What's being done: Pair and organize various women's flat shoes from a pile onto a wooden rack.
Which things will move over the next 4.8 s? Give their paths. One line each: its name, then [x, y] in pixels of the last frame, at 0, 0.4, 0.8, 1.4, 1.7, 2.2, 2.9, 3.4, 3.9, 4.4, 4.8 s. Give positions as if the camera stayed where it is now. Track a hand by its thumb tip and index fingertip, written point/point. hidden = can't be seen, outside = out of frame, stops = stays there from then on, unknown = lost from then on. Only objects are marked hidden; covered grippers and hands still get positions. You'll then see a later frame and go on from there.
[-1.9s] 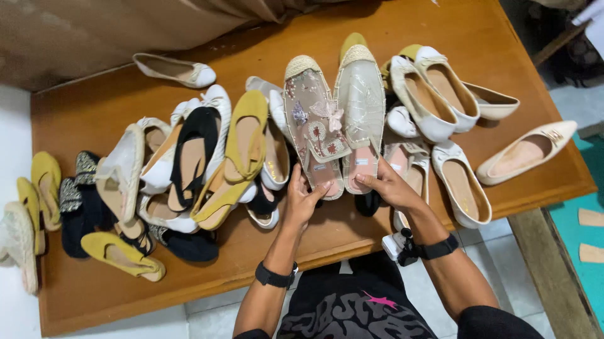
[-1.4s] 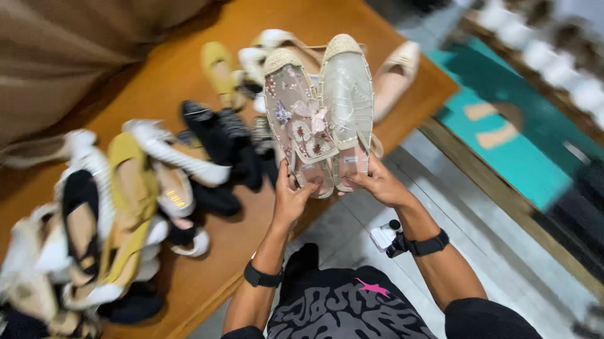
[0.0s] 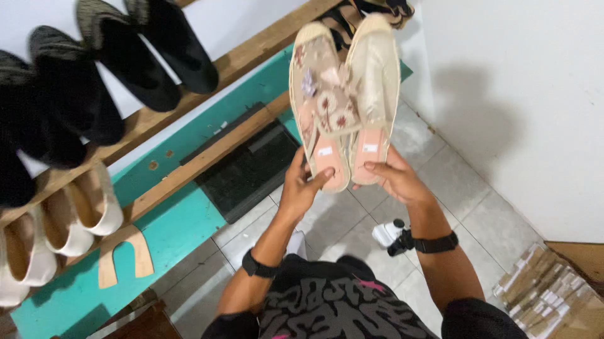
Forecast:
floral embroidered mesh mule: [321, 106] [377, 20] outside outside outside outside outside outside outside outside hidden
plain beige mesh mule: [373, 97] [421, 10] outside outside outside outside outside outside outside outside hidden
left hand: [332, 173]/[317, 144] [383, 86]/[366, 61] outside outside outside outside outside outside outside [356, 56]/[334, 41] [306, 253]/[286, 259]
right hand: [371, 168]/[366, 137] [426, 80]/[417, 46] outside outside outside outside outside outside outside [382, 19]/[379, 12] [309, 164]/[304, 161]

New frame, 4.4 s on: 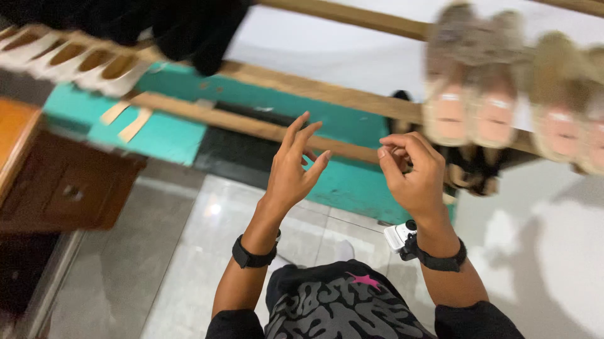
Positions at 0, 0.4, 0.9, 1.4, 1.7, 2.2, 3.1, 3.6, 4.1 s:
left hand: [326, 156]/[316, 124] [81, 258]/[55, 247] outside outside outside outside outside outside outside
right hand: [381, 150]/[383, 142] [174, 199]/[172, 194] outside outside outside outside outside outside outside

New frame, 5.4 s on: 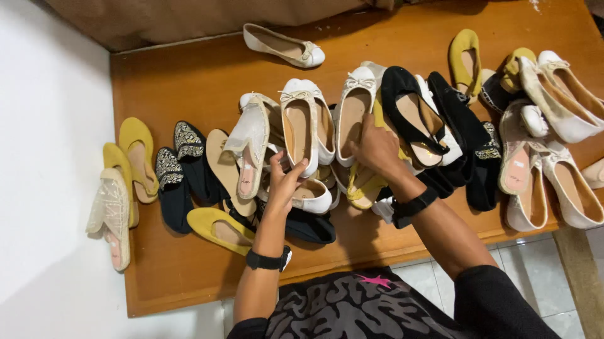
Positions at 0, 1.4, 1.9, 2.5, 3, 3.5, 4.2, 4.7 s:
white ballet flat with bow: [299, 127] [304, 114] [304, 132] [291, 131] [293, 122] [285, 114] [316, 136] [472, 173]
white ballet flat with bow: [355, 113] [355, 113] [350, 120] [341, 130] [333, 118] [335, 107] [373, 131] [535, 194]
white quilted ballet flat: [322, 124] [327, 123] [320, 109] stops
left hand: [305, 161]/[286, 152] [310, 167]/[306, 153] [306, 160]/[305, 152] [293, 161]/[294, 157] [297, 167]/[292, 146] [300, 171]/[286, 141] [330, 193]/[319, 162] [489, 242]/[485, 207]
right hand: [352, 144]/[367, 122] [344, 141]/[341, 138] [334, 152]/[339, 132] [338, 160]/[336, 155] [340, 169]/[351, 125] [329, 167]/[352, 117] [360, 194]/[392, 146] [531, 259]/[574, 224]

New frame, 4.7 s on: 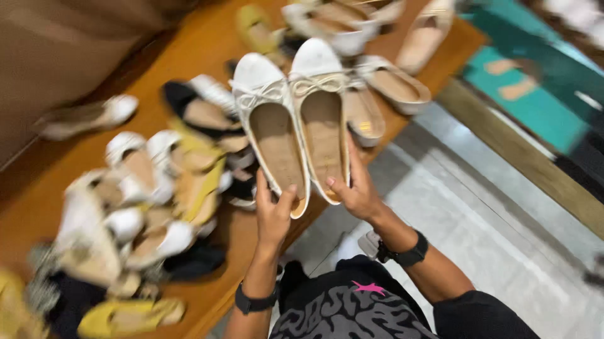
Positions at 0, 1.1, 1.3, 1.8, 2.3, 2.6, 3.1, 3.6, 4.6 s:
white ballet flat with bow: [272, 134] outside outside outside outside outside outside outside outside
white ballet flat with bow: [321, 121] outside outside outside outside outside outside outside outside
left hand: [294, 186]/[279, 159] outside outside outside outside outside outside outside outside
right hand: [329, 179]/[343, 130] outside outside outside outside outside outside outside outside

